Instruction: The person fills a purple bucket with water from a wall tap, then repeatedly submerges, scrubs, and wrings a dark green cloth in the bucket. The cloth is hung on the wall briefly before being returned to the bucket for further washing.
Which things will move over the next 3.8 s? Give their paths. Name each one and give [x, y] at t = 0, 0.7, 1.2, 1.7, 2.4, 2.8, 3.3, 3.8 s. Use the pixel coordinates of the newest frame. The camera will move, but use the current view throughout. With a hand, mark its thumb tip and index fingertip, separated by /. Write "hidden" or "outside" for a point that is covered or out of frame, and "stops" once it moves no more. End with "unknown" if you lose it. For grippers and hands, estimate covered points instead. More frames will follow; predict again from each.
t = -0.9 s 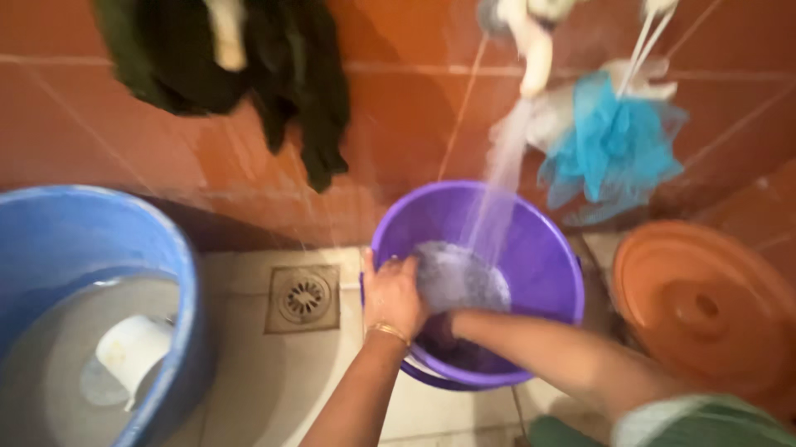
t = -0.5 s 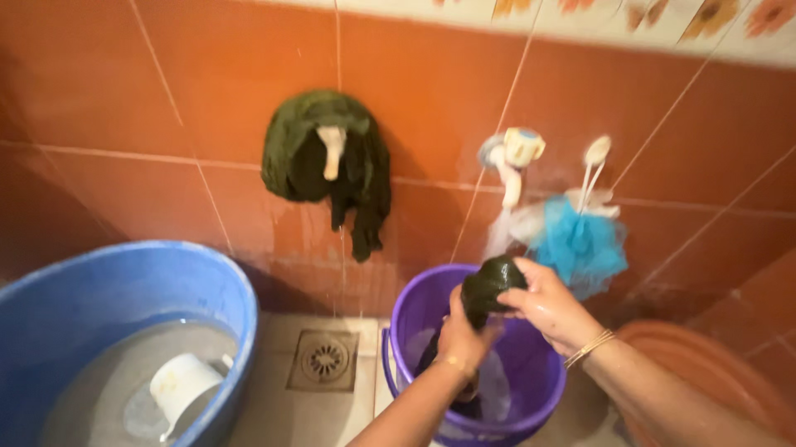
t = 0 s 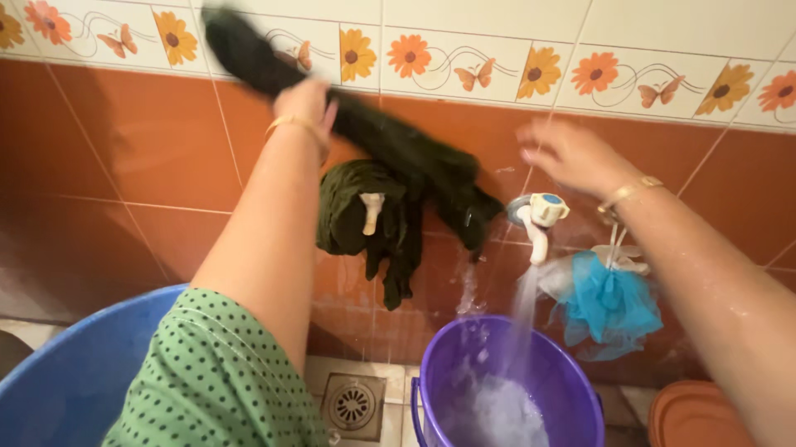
purple plastic bucket: [510, 387] [510, 387] [498, 395] [485, 439] outside outside outside [475, 426]
dark green cloth: [367, 128] [409, 212] stops
left hand: [325, 69]/[318, 72] [483, 371]/[474, 346] outside [438, 431]/[451, 431] [418, 441]/[415, 431] [411, 413]/[400, 432] [434, 400]/[416, 428] [453, 413]/[424, 388]
right hand: [524, 155]/[518, 134] [515, 197]/[522, 195] outside/[522, 394] outside/[539, 445] outside [524, 446]/outside [517, 415]/[508, 427] [553, 422]/[557, 406]

